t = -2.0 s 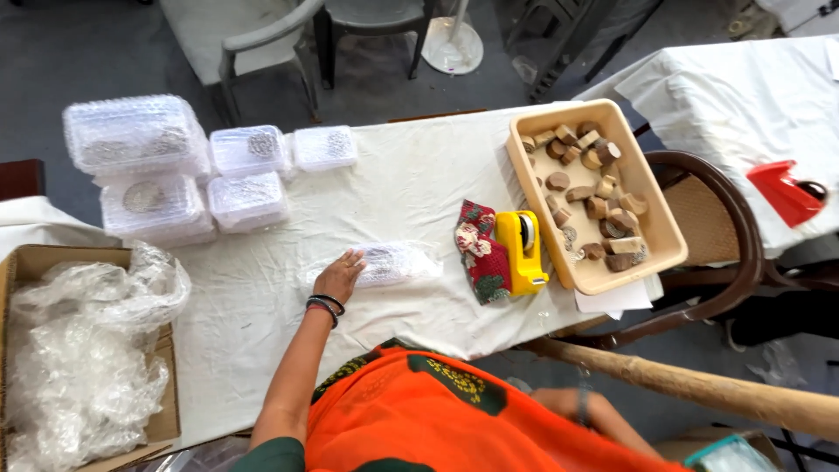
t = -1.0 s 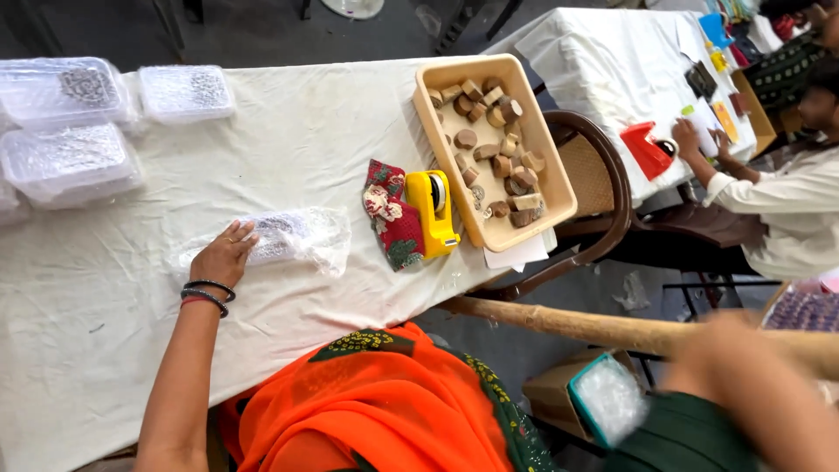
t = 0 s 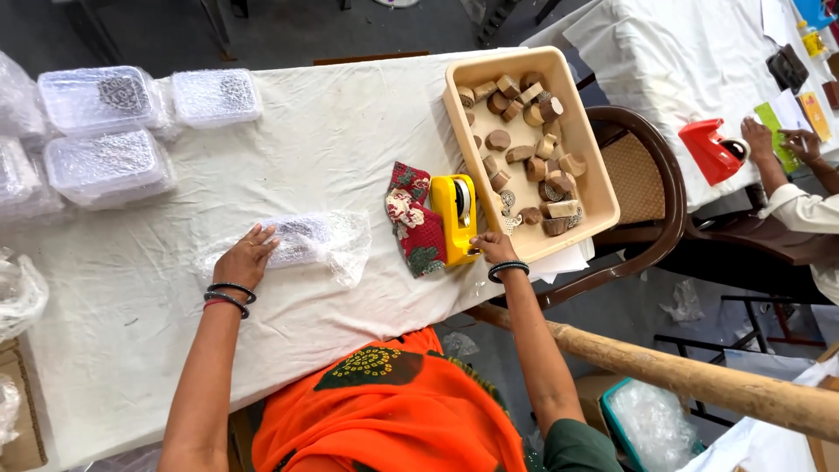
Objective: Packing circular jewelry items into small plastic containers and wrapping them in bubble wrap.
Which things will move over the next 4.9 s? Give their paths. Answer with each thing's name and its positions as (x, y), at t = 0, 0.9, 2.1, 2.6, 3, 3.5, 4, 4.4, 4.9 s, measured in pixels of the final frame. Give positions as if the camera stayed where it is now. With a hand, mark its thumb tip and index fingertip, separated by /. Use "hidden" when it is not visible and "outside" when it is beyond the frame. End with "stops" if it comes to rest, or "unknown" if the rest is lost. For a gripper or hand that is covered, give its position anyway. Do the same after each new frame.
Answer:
small plastic container in bubble wrap: (294, 243) (293, 241) (295, 260) (297, 261) (302, 257) (299, 256) (304, 246) stops
strip of clear tape: hidden (476, 261) (294, 245) (296, 240) (301, 237) hidden hidden hidden hidden
left hand: (269, 250)/(281, 243) (269, 250)/(279, 242) (282, 254)/(293, 249) (279, 256)/(293, 250) (277, 256)/(293, 251) (282, 257)/(293, 251) (283, 256)/(295, 249) (298, 250)/(304, 235) (318, 268)/(327, 247)
right hand: (471, 240)/(471, 242) (474, 259)/(475, 267) (298, 252)/(304, 248) (304, 251)/(309, 241) (313, 243)/(310, 238) (310, 241)/(319, 217) (322, 264)/(313, 254) (328, 261)/(328, 233) (355, 301)/(356, 267)

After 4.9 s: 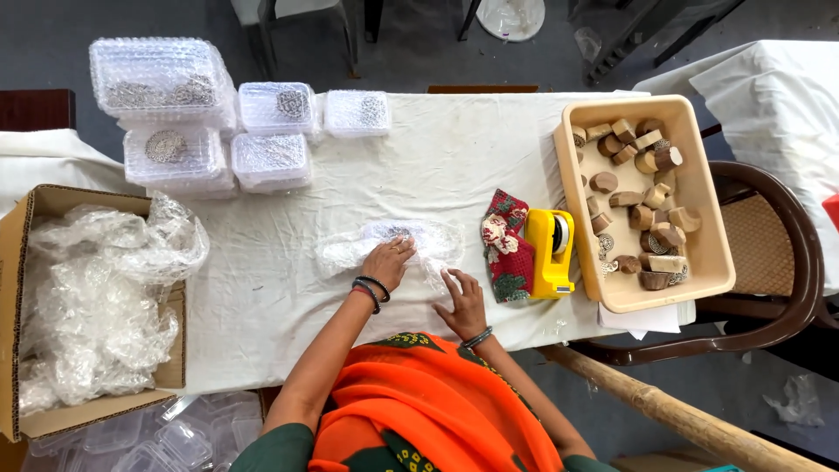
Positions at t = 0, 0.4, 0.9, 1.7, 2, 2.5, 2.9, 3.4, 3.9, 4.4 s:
left hand: (404, 266)/(414, 249) (415, 272)/(412, 249) (413, 267)/(422, 247) (410, 267)/(423, 246) (410, 267)/(423, 246) (410, 266)/(424, 246) (410, 267)/(424, 246) (412, 267)/(424, 246) (413, 281)/(419, 244) (407, 273)/(416, 246)
right hand: (437, 301)/(444, 269) (430, 236)/(445, 236) (444, 244)/(449, 223) (441, 243)/(447, 227) (435, 252)/(457, 227) (441, 250)/(432, 239) (439, 266)/(463, 226) (437, 260)/(442, 220) (436, 246)/(439, 232) (422, 245)/(426, 232)

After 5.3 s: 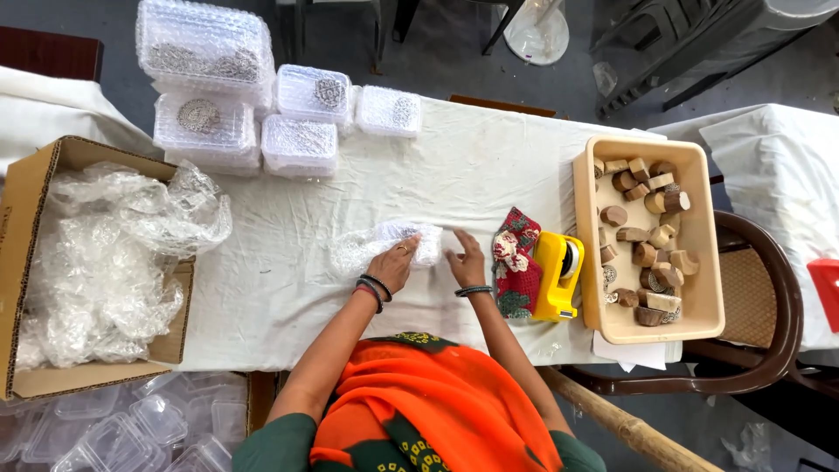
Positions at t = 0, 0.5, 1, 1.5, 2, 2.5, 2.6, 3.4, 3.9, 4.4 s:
left hand: (404, 261)/(418, 237) (408, 266)/(418, 241) (417, 264)/(419, 241) (404, 258)/(416, 231) (404, 261)/(417, 224) (413, 272)/(417, 244) (412, 271)/(418, 245) (413, 279)/(418, 249) (413, 277)/(416, 245) (403, 277)/(407, 248)
right hand: (446, 248)/(452, 226) (439, 237)/(441, 228) (445, 229)/(440, 220) (429, 256)/(426, 242) (423, 257)/(425, 243) (429, 259)/(426, 235) (439, 247)/(434, 229) (429, 253)/(421, 234) (442, 238)/(437, 224) (578, 298)/(577, 293)

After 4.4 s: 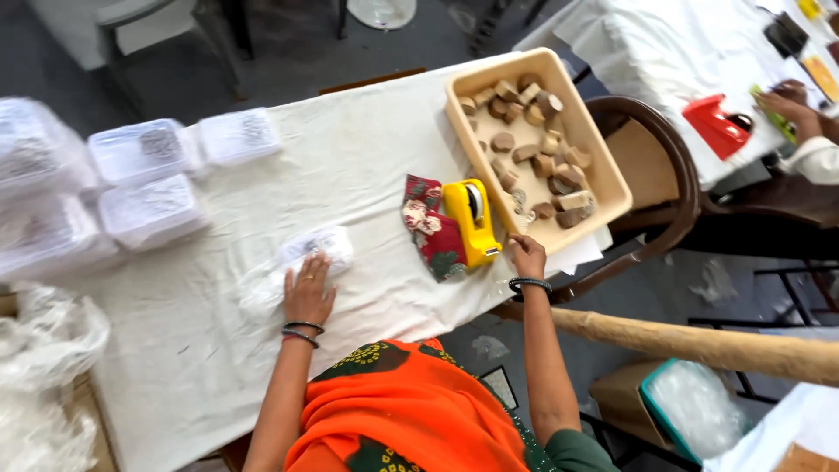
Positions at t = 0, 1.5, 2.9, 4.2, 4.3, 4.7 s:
strip of clear tape: hidden (497, 262) (335, 240) hidden hidden hidden
right hand: (511, 239)/(509, 234) (495, 265)/(497, 269) (333, 242)/(340, 225) (513, 236)/(512, 236) (505, 235)/(505, 236) (501, 234)/(502, 236)

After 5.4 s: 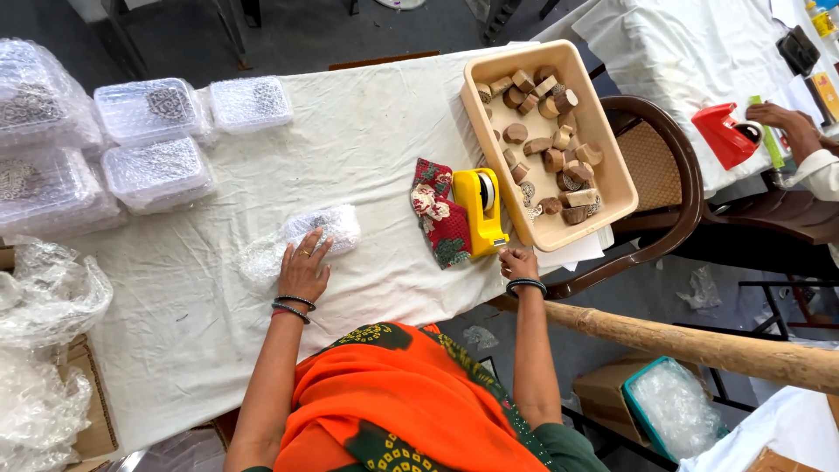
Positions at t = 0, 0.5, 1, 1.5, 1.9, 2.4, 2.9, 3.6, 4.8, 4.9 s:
strip of clear tape: (502, 249) (487, 257) (353, 236) (353, 242) hidden hidden hidden hidden hidden hidden
left hand: (328, 267)/(332, 238) (336, 264)/(338, 238) (326, 266)/(339, 242) (325, 267)/(339, 243) (325, 269)/(337, 243) (334, 271)/(338, 243) (335, 270)/(338, 242) (336, 272)/(338, 241) (348, 282)/(345, 247) (346, 278)/(344, 247)
right hand: (500, 248)/(501, 254) (484, 255)/(485, 258) (349, 234)/(353, 229) (348, 239)/(366, 241) (374, 232)/(365, 237) (371, 230)/(357, 226) (366, 232)/(356, 228) (357, 233)/(349, 229) (358, 240)/(349, 232) (354, 245)/(344, 233)

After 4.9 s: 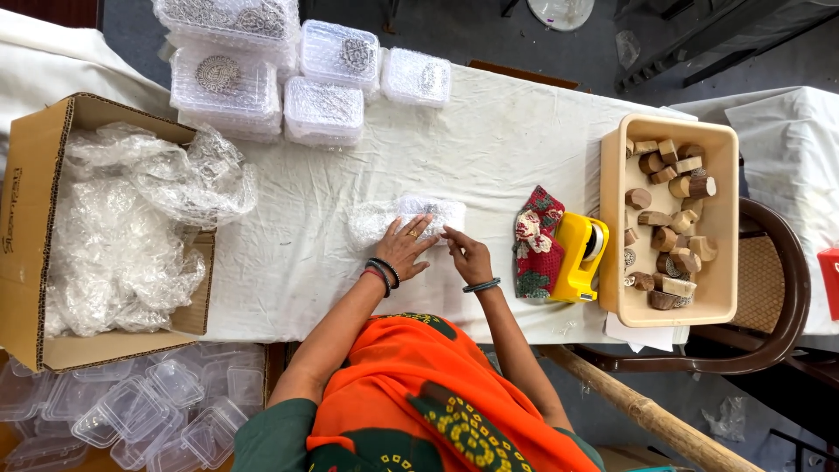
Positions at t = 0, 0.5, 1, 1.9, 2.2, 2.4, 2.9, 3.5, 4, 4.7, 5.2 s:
left hand: (429, 266)/(437, 236) (426, 264)/(436, 234) (424, 263)/(435, 234) (423, 263)/(435, 236) (415, 249)/(418, 237) (368, 235)/(368, 228) (381, 238)/(362, 189) (390, 220)/(385, 198) (377, 223)/(358, 198) (369, 191)/(364, 183) (368, 193)/(366, 190)
right hand: (450, 239)/(444, 224) (461, 234)/(438, 220) (477, 193)/(481, 181) (452, 234)/(448, 224) (444, 247)/(440, 234) (463, 230)/(460, 229) (406, 233)/(406, 213) (404, 224)/(404, 210) (405, 222)/(400, 204) (403, 235)/(390, 215) (400, 231)/(391, 213)

